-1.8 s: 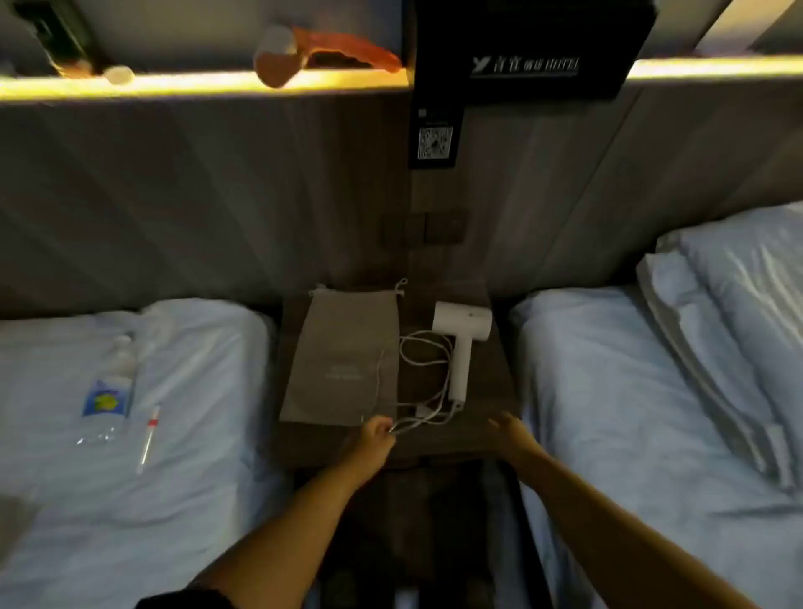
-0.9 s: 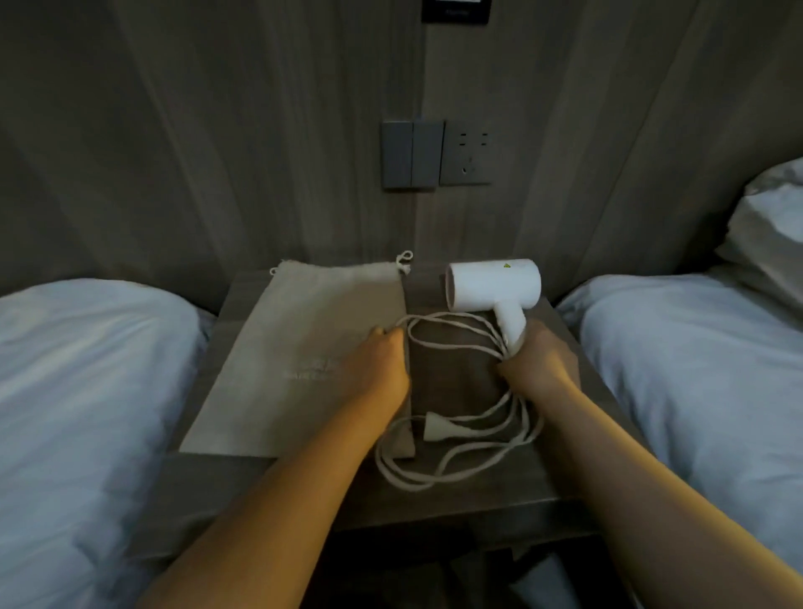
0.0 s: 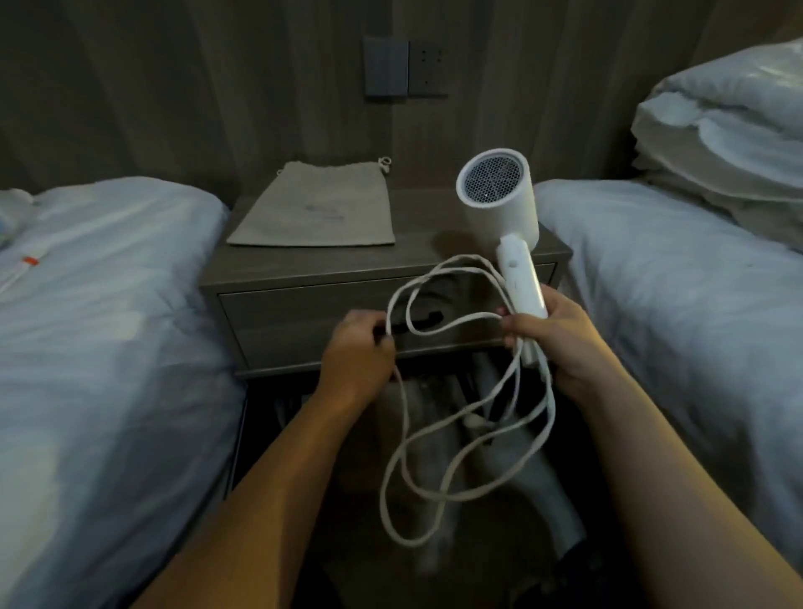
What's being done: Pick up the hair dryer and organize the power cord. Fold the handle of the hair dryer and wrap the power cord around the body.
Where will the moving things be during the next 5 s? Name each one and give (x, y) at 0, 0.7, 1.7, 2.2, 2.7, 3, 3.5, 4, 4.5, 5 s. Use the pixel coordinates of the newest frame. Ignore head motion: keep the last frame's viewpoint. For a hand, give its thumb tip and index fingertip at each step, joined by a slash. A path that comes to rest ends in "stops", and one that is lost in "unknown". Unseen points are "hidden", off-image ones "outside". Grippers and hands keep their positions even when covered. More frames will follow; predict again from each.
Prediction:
white corded hair dryer: (506, 225) (480, 243) (483, 239) (403, 356) (409, 328) (399, 317) (387, 304) (400, 302) (426, 320) (421, 313)
left hand: (386, 336)/(389, 318) (388, 316)/(403, 322) (393, 326)/(386, 279) (416, 339)/(394, 318) (415, 314)/(389, 276) (402, 303)/(376, 266) (379, 271)/(360, 260) (383, 276)/(362, 274) (409, 346)/(399, 270) (388, 332)/(390, 289)
right hand: (499, 324)/(501, 299) (502, 338)/(482, 313) (496, 347)/(488, 303) (479, 401)/(442, 344) (455, 336)/(482, 357) (445, 325)/(466, 348) (439, 295)/(450, 334) (438, 280)/(435, 323) (446, 278)/(474, 309) (518, 246)/(499, 269)

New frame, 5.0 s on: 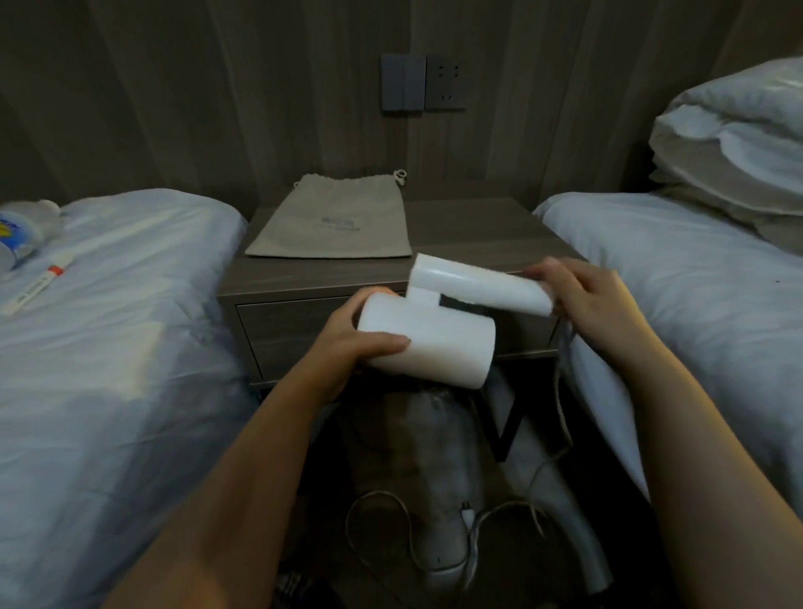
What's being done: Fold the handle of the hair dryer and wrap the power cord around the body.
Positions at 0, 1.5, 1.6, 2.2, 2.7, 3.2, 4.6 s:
white corded hair dryer: (439, 325) (410, 293) (417, 299) (436, 311) (462, 371) (467, 391) (417, 291)
left hand: (408, 346)/(409, 301) (398, 300)/(367, 295) (408, 306)/(370, 289) (417, 312)/(396, 303) (450, 367)/(440, 336) (424, 383)/(447, 354) (419, 316)/(374, 275)
right hand: (540, 259)/(520, 281) (450, 388)/(442, 381) (473, 405)/(443, 388) (458, 372)/(438, 371) (480, 369)/(517, 358) (503, 337)/(516, 338) (459, 398)/(457, 411)

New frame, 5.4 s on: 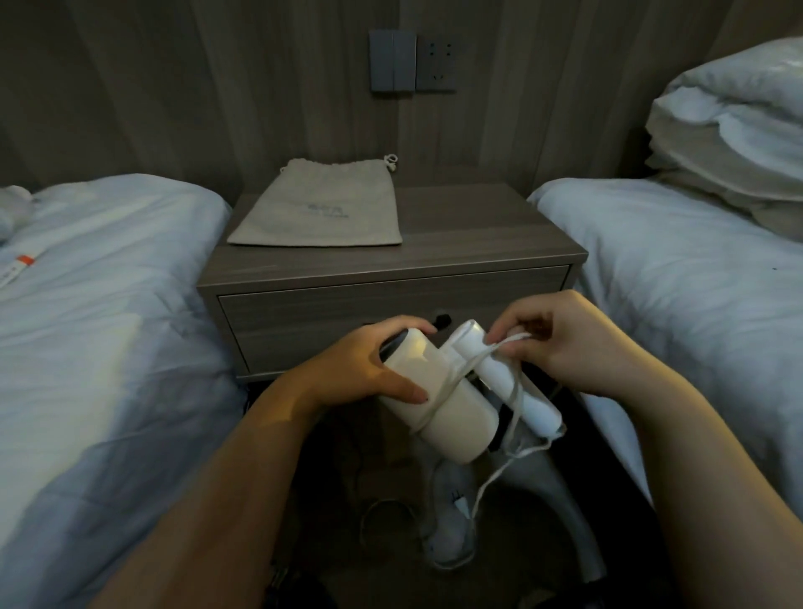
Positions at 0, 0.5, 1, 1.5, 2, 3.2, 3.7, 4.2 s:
white corded hair dryer: (455, 385) (464, 395) (463, 320) (445, 287) (450, 289) (441, 309) (448, 362) (461, 393)
left hand: (427, 394)/(445, 329) (408, 384)/(448, 346) (409, 319)/(427, 310) (419, 294)/(412, 288) (443, 324)/(437, 306) (432, 358)/(405, 296) (425, 402)/(433, 336) (423, 425)/(449, 360)
right hand: (491, 352)/(488, 347) (503, 322)/(517, 325) (486, 319)/(474, 295) (459, 313)/(459, 328) (467, 312)/(464, 348) (480, 370)/(469, 379) (477, 366)/(490, 372) (478, 361)/(517, 353)

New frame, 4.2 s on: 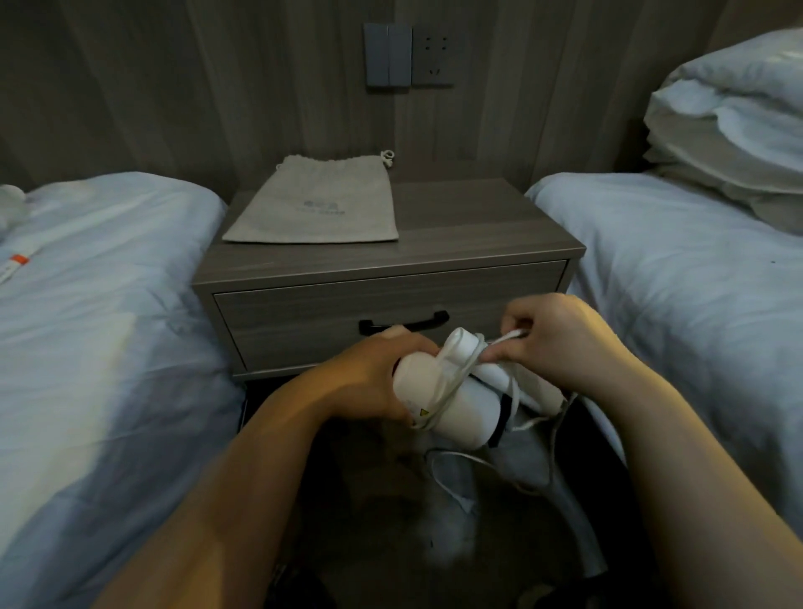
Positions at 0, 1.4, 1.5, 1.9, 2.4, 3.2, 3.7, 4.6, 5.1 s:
white corded hair dryer: (458, 388) (461, 296) (454, 301) (448, 302) (427, 283) (418, 283) (446, 344) (459, 412) (477, 403)
left hand: (420, 421)/(446, 356) (425, 300)/(434, 299) (419, 292)/(435, 299) (423, 288)/(429, 303) (406, 285)/(412, 300) (426, 320)/(372, 273) (449, 380)/(432, 328) (435, 427)/(450, 377) (447, 413)/(463, 364)
right hand: (475, 356)/(514, 348) (479, 310)/(459, 312) (469, 316)/(457, 318) (454, 313)/(447, 320) (475, 310)/(452, 315) (455, 377)/(443, 380) (461, 347)/(510, 338) (506, 340)/(512, 341) (481, 332)/(492, 335)

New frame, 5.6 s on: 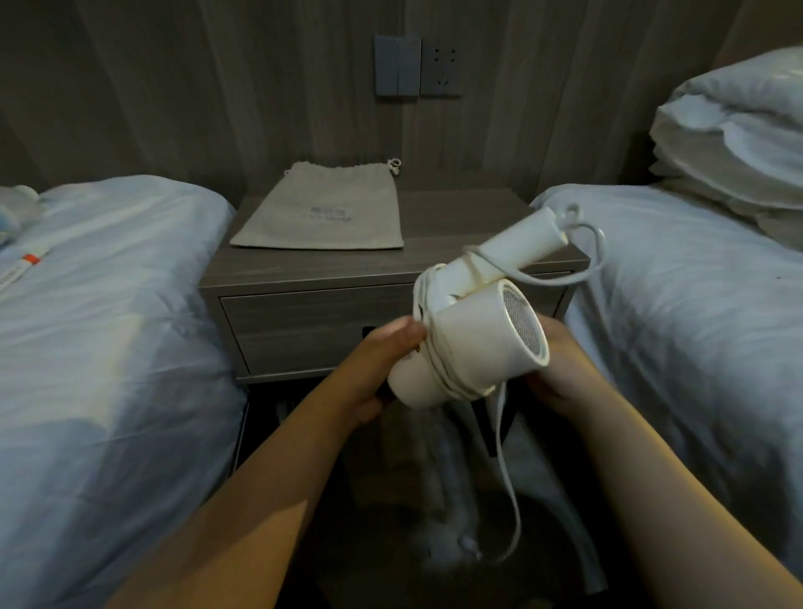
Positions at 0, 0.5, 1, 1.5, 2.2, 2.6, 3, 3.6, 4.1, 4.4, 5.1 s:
white corded hair dryer: (474, 325) (446, 305) (450, 312) (430, 298) (426, 300) (448, 354) (457, 384) (455, 401) (461, 395) (462, 393) (455, 349)
left hand: (444, 338)/(447, 329) (429, 308)/(425, 313) (433, 314)/(428, 312) (412, 297)/(404, 301) (431, 339)/(389, 287) (446, 381)/(425, 330) (454, 398)/(445, 360) (455, 396)/(440, 381) (459, 382)/(445, 384) (457, 377)/(447, 384) (427, 330)/(433, 354)
right hand: (485, 335)/(484, 322) (467, 337)/(452, 329) (454, 334)/(441, 331) (470, 334)/(467, 369) (458, 383)/(479, 408) (493, 353)/(489, 366) (492, 331)/(524, 346) (504, 317)/(498, 319) (500, 323)/(500, 323) (501, 326)/(494, 327) (557, 307)/(540, 262)

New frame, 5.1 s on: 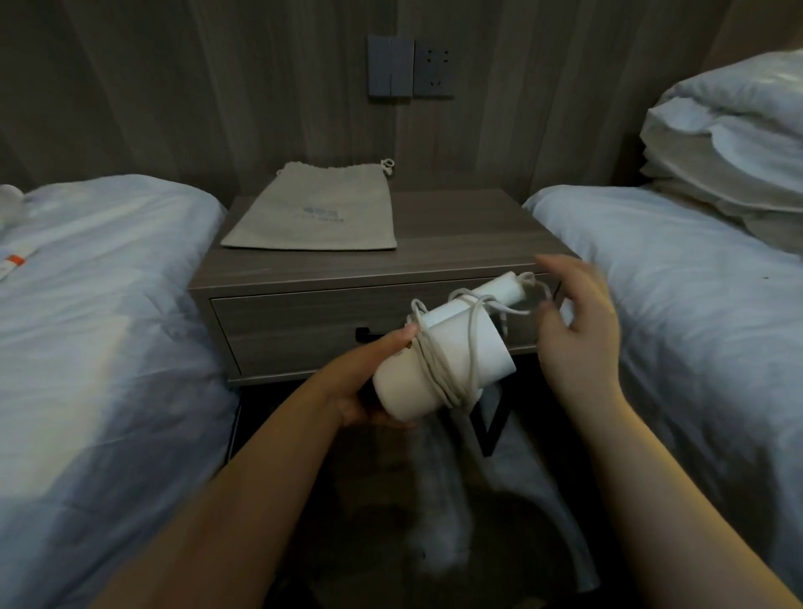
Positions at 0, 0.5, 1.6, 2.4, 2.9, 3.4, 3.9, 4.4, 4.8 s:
white corded hair dryer: (448, 349) (445, 341) (423, 312) (418, 313) (427, 346) (421, 319) (423, 342) (449, 370) (453, 398)
left hand: (420, 331)/(426, 354) (409, 319)/(422, 341) (390, 296)/(407, 318) (396, 298)/(399, 320) (419, 328)/(409, 333) (400, 301)/(414, 326) (416, 332)/(403, 328) (442, 371)/(436, 348) (438, 407)/(445, 359)
right hand: (550, 307)/(533, 263) (506, 310)/(511, 316) (454, 362)/(437, 342) (456, 371)/(458, 348) (449, 414)/(446, 315) (450, 339)/(456, 301) (509, 301)/(514, 283) (459, 352)/(471, 312) (462, 397)/(468, 367)

